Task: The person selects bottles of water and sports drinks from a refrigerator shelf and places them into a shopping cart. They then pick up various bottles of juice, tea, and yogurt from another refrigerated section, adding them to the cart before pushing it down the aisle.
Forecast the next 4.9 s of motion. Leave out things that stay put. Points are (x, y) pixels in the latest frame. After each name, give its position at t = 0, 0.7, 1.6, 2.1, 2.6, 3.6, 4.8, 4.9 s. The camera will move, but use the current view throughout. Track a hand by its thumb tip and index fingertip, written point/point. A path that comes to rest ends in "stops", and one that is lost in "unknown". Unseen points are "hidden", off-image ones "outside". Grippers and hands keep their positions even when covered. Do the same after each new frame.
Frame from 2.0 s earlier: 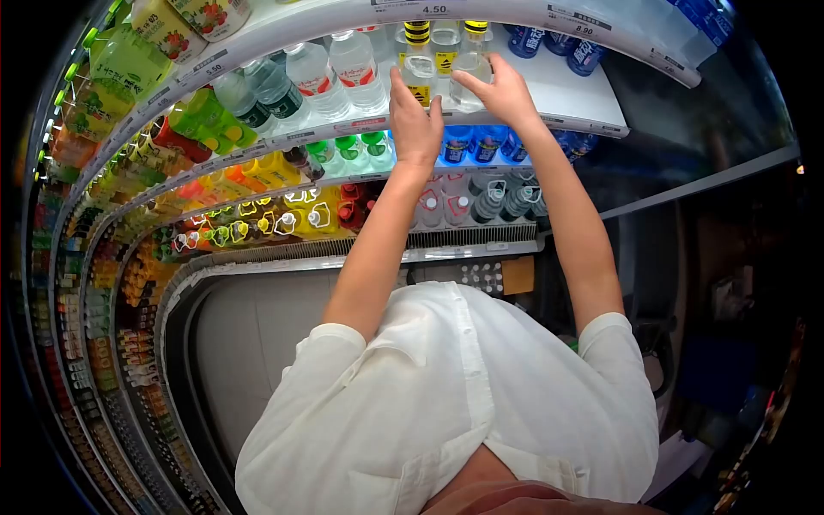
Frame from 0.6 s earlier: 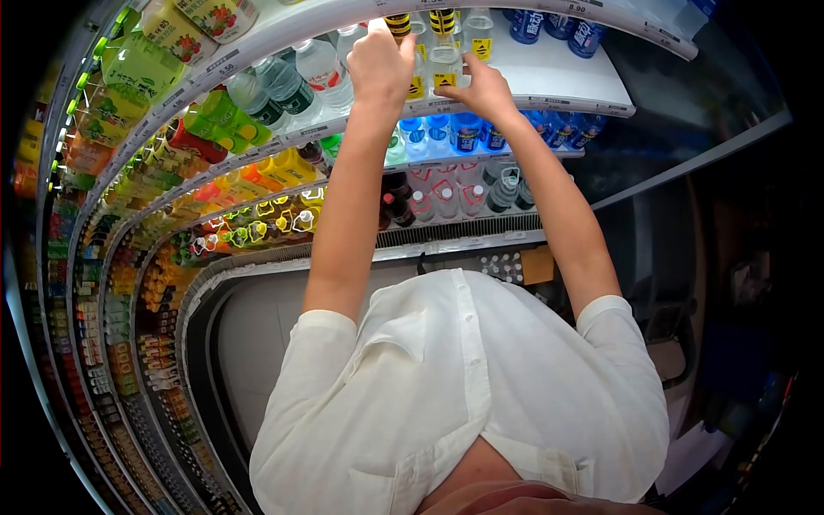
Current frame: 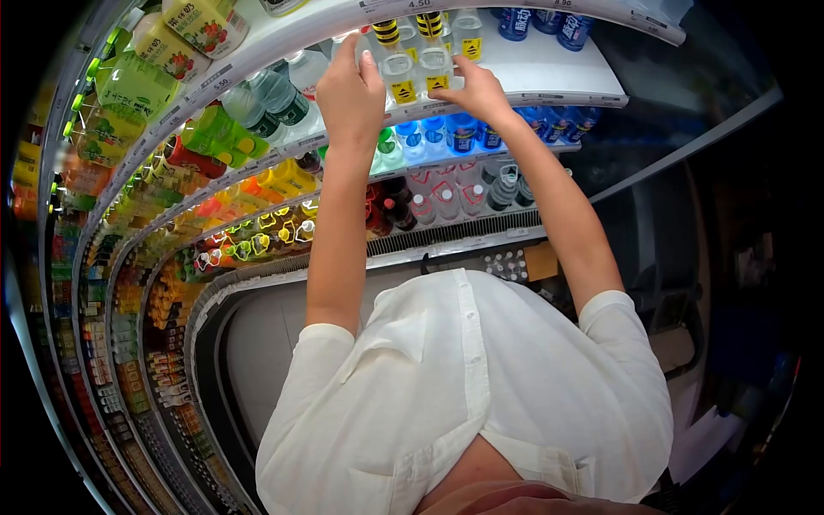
clear bottle with yellow-black striped neck: hidden hidden (547, 408) (538, 417) (541, 423) (582, 303) (417, 190) (423, 174)
blue sports drink bottle: hidden hidden (546, 405) (546, 405) (546, 405) (546, 418) (536, 44) (539, 50)
left hand: (371, 57)/(359, 41) (418, 141)/(415, 131) (523, 303)/(530, 295) (520, 378)/(528, 373) (535, 411)/(554, 410) (569, 314)/(573, 301) (409, 214)/(433, 203) (417, 202)/(441, 181)
right hand: (431, 96)/(451, 64) (434, 97)/(452, 62) (537, 409)/(536, 408) (538, 416)/(542, 425) (542, 431)/(540, 434) (545, 420)/(550, 425) (547, 15)/(565, 16) (549, 17)/(561, 6)

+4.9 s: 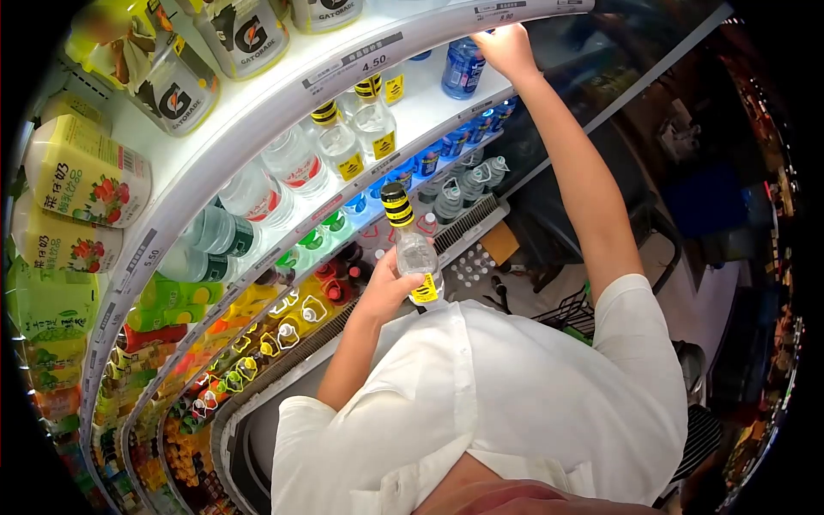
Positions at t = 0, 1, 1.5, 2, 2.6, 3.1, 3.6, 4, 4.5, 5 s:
clear bottle with yellow-black striped neck: (413, 248) (445, 89) (421, 94) stops
blue sports drink bottle: (465, 66) (489, 57) (489, 57) (489, 57) (489, 57) (471, 63) (456, 69) (448, 72) (442, 74) (440, 76)
left hand: (422, 279)/(426, 243) (469, 115)/(427, 93) (410, 167)/(373, 139) (394, 93)/(361, 97) (360, 147)/(330, 134) (367, 121)/(337, 129) (393, 98)/(361, 102) (396, 104)/(359, 94) (405, 193)/(388, 185) (398, 177)/(356, 158)
right hand: (467, 27)/(473, 11) (444, 110)/(447, 79) (419, 100)/(416, 65) (414, 108)/(409, 69) (483, 82)/(507, 51) (453, 79)/(464, 59) (450, 102)/(457, 76) (443, 105)/(453, 76) (440, 107)/(448, 75) (456, 115)/(472, 75)

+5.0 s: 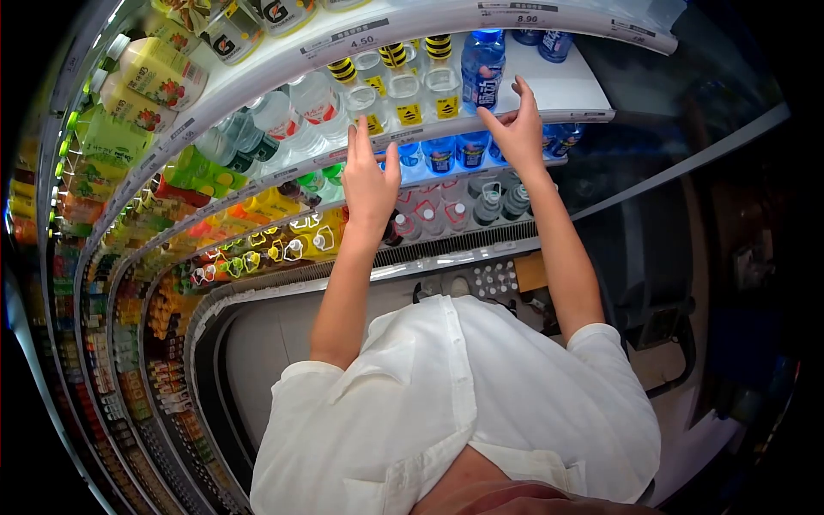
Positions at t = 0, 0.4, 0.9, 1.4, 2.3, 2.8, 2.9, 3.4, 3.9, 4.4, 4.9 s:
blue sports drink bottle: hidden hidden (533, 410) (533, 410) (535, 419) (562, 421) (567, 400) (545, 331) (497, 278) (453, 218) (459, 217)
blue sports drink bottle: hidden hidden (525, 401) (525, 401) (525, 401) (525, 401) (531, 407) (518, 406) (582, 338) (545, 58) (534, 64)
left hand: (394, 145)/(362, 117) (401, 160)/(378, 131) (415, 227)/(419, 210) (468, 323)/(481, 316) (507, 401)/(519, 395) (540, 429)/(552, 414) (552, 408)/(563, 389) (539, 319)/(545, 311) (490, 280)/(506, 267) (450, 240)/(468, 218) (457, 241)/(470, 211)
right hand: (482, 111)/(517, 80) (526, 212)/(554, 192) (476, 345)/(491, 339) (499, 414)/(497, 412) (525, 419)/(532, 423) (558, 424)/(553, 414) (538, 401)/(542, 405) (524, 403)/(533, 408) (615, 371)/(616, 356) (545, 40)/(565, 41) (540, 34)/(531, 24)

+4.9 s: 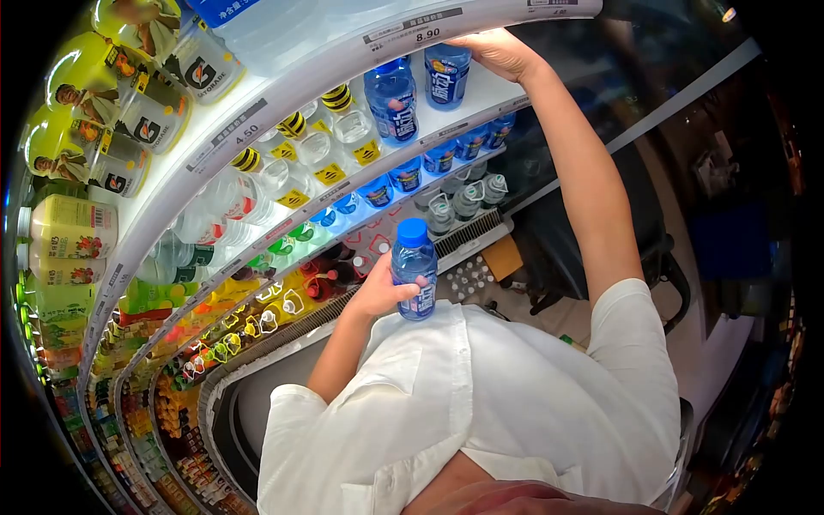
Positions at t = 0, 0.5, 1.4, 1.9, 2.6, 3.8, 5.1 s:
blue sports drink bottle: (413, 270) (443, 286) (522, 167) (489, 59) (470, 66) stops
blue sports drink bottle: (447, 75) (441, 85) (458, 87) (458, 87) (458, 87) (442, 90) (429, 80)
left hand: (419, 291)/(422, 252) (448, 302)/(439, 264) (539, 204)/(506, 144) (416, 86)/(368, 67) (392, 66)/(368, 67) (456, 47)/(413, 49) (541, 302)/(548, 294)
right hand: (445, 39)/(433, 28) (428, 56)/(411, 49) (505, 220)/(505, 172) (480, 89)/(487, 58) (465, 101)/(476, 66) (465, 109)/(469, 71) (546, 357)/(548, 354)

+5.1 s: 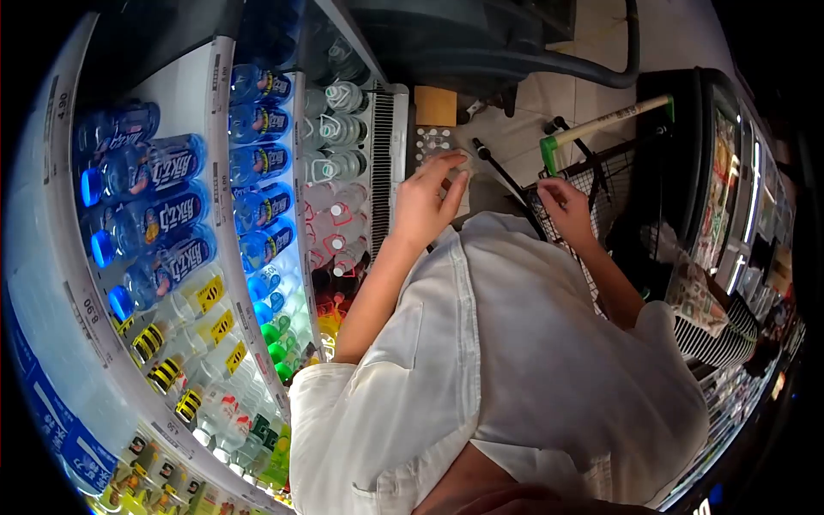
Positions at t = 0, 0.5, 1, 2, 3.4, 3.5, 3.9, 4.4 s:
blue sports drink bottle: hidden (567, 190) (575, 194) (514, 188) (109, 106) (99, 108) (162, 91) (160, 109)
blue sports drink bottle: hidden (553, 197) (553, 197) (543, 199) (282, 36) (215, 29) (149, 45) (160, 61)
left hand: (463, 176)/(461, 160) (541, 196)/(538, 184) (581, 211)/(582, 198) (543, 221)/(506, 182) (141, 74)/(89, 138) (141, 86)/(84, 138) (103, 82)/(102, 107) (100, 109)/(97, 132)
right hand: (541, 191)/(541, 183) (572, 200)/(584, 189) (580, 193)/(585, 192) (535, 195)/(545, 192) outside outside (126, 61)/(146, 18) (97, 66)/(102, 45)

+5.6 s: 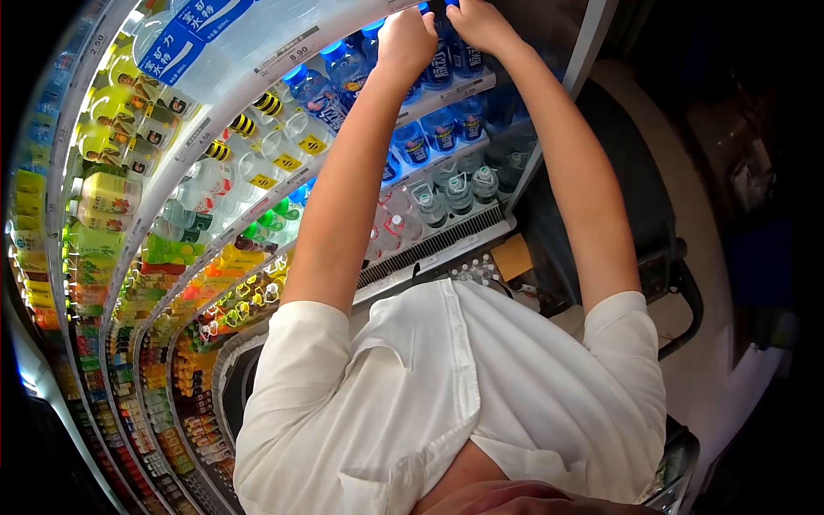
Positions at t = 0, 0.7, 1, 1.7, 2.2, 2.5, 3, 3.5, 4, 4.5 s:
shopping cart with green trim: hidden hidden hidden hidden (527, 407) (518, 415) (477, 426) (447, 427) (406, 451) (371, 458)
left hand: (432, 14)/(421, 20) (429, 13)/(416, 15) (430, 12)/(414, 11) (449, 138)/(435, 102) (424, 263)/(430, 250) (408, 271)/(417, 264) (446, 338)/(458, 329) (488, 380)/(510, 368) (450, 429)/(468, 427) (365, 453)/(369, 458)
right hand: (450, 2)/outside (445, 4)/(457, 3) (446, 7)/(456, 4) (486, 116)/(500, 87) (541, 336)/(548, 340) (526, 338)/(527, 343) (478, 327)/(479, 332) (455, 326)/(469, 330) (423, 389)/(433, 394) (363, 419)/(376, 437)

